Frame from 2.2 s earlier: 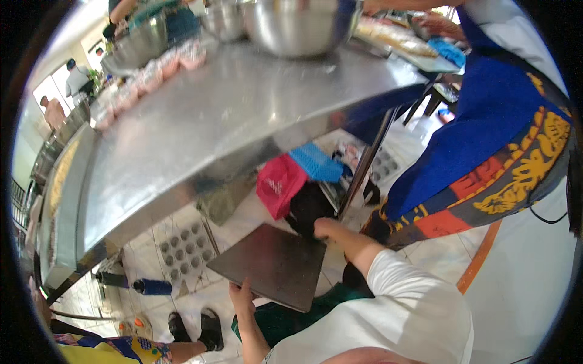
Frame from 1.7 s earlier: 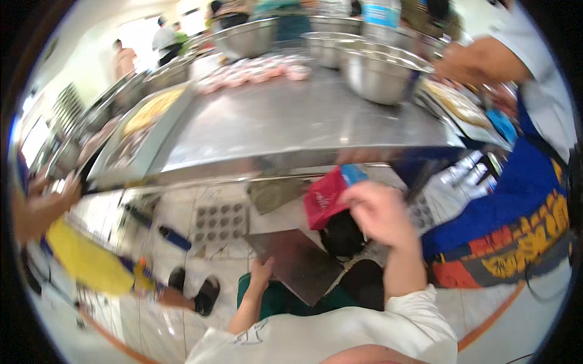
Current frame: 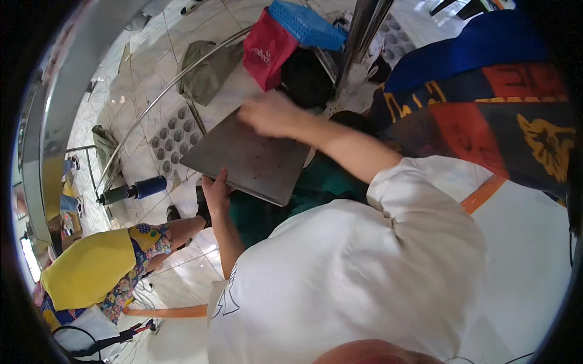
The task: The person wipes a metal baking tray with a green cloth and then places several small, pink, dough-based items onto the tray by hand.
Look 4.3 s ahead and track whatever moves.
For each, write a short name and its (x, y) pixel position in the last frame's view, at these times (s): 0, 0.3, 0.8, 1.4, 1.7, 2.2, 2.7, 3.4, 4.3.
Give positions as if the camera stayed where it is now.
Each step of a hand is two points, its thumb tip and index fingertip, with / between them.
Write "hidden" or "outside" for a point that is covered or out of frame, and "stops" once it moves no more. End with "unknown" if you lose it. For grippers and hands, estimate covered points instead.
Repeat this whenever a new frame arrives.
left hand: (223, 167)/(217, 161) (226, 172)/(218, 165) (222, 186)/(212, 179) (225, 191)/(215, 183) (230, 188)/(218, 181) (232, 185)/(220, 178) (231, 182)/(221, 176) (223, 180)/(217, 175) (220, 174)/(214, 171)
right hand: (255, 123)/(253, 119) (315, 87)/(316, 83) (295, 63)/(296, 54) (254, 80)/(254, 61) (315, 90)/(322, 79) (318, 75)/(316, 65) (292, 51)/(296, 39) (359, 118)/(357, 117) (369, 89)/(371, 91)

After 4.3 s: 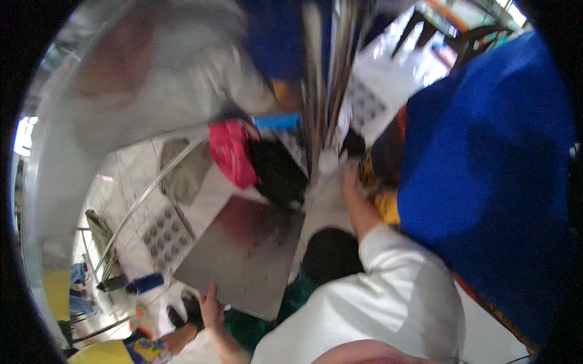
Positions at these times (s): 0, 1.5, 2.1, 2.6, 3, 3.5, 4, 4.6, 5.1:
metal baking tray: (244, 256) outside hidden outside outside (136, 351) (128, 360) outside outside
left hand: (213, 283)/(208, 278) outside unknown
right hand: (348, 162)/(351, 162) (321, 305)/(323, 292) unknown

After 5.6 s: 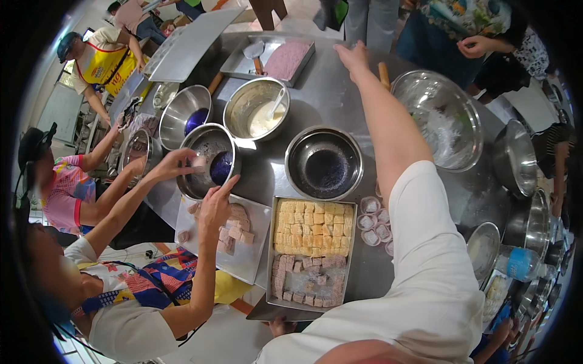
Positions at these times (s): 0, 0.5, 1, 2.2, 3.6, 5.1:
metal baking tray: (271, 311) (280, 303) (299, 313) (322, 332) (317, 330) (305, 343)
green and grey cloth: (332, 13) (395, 43) (432, 306) (420, 302) (418, 307) outside
left hand: (284, 317)/(280, 313) (277, 316)/(273, 308) (283, 322)/(283, 314) (307, 343)/(304, 336) (305, 342)/(300, 334) (287, 352)/(285, 345)
right hand: (336, 44)/(361, 39) (397, 41)/(393, 39) (424, 313)/(428, 299) (427, 298)/(437, 295) (434, 314)/(442, 304) (401, 344)/(400, 341)

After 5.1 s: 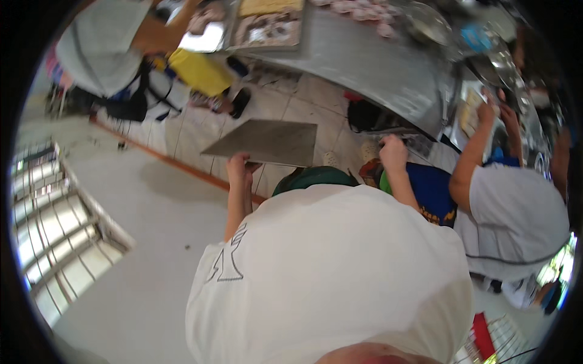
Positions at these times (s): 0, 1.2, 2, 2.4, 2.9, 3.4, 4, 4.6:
metal baking tray: (266, 142) (324, 109) (336, 103) (331, 106) (334, 108) (328, 116) (326, 114) (325, 102)
green and grey cloth: (386, 180) (386, 86) (331, 76) (316, 82) (284, 103) (308, 89) (310, 117) (333, 149)
left hand: (244, 155)/(243, 150) (274, 126)/(271, 113) (269, 121)/(274, 115) (268, 122)/(273, 117) (266, 123)/(272, 114) (263, 121)/(270, 114) (260, 114)/(265, 107) (259, 113)/(264, 107)
right hand: (385, 142)/(383, 142) (394, 60)/(381, 48) (307, 76)/(306, 63) (302, 77)/(299, 67) (257, 112)/(248, 104) (281, 85)/(273, 78) (291, 127)/(282, 120) (318, 163)/(312, 158)

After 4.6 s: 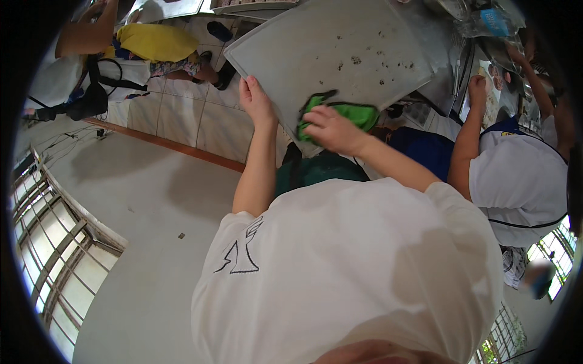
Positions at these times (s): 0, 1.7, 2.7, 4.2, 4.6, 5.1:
metal baking tray: (328, 64) (328, 68) (332, 69) (319, 76) (318, 74) (323, 81)
green and grey cloth: (337, 116) (325, 123) (353, 90) (345, 44) (374, 44) (364, 42)
left hand: (250, 76)/(256, 69) (258, 78)/(262, 75) (271, 90)/(267, 88) (260, 99)/(255, 95) stops
right hand: (320, 132)/(313, 126) (311, 138)/(304, 125) (319, 89)/(315, 79) (316, 30)/(320, 19) (366, 20)/(373, 14) (346, 20)/(353, 15)

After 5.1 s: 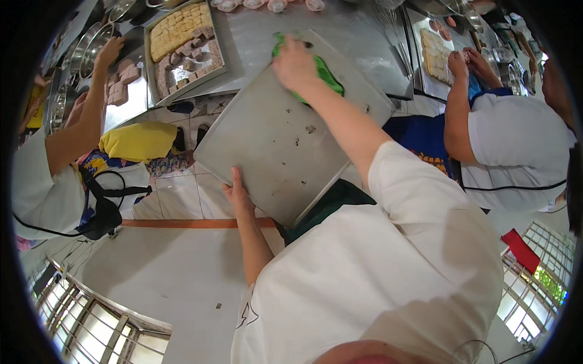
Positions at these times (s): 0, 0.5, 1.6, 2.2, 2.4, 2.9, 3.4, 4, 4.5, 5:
metal baking tray: (290, 127) (292, 126) (281, 118) (281, 116) (282, 114) (287, 112) (281, 114) (276, 118) (280, 120) (271, 123)
green and grey cloth: (310, 71) (346, 74) (360, 84) (349, 123) (381, 91) (390, 98) (381, 100) (355, 78) (295, 69) (372, 75)
left hand: (238, 167)/(233, 163) (238, 163)/(235, 159) (230, 164)/(226, 161) (228, 159)/(225, 155) (229, 158)/(226, 154) (227, 159)/(226, 157) (227, 160)/(226, 157) (231, 165)/(230, 161) (231, 169)/(227, 166) (222, 177)/(218, 173)
right hand: (284, 59)/(288, 50) (327, 54)/(330, 44) (345, 71)/(344, 63) (344, 117)/(346, 113) (361, 88)/(363, 84) (369, 92)/(370, 90) (358, 100)/(356, 95) (326, 67)/(325, 62) (264, 64)/(260, 57) (348, 58)/(348, 51)

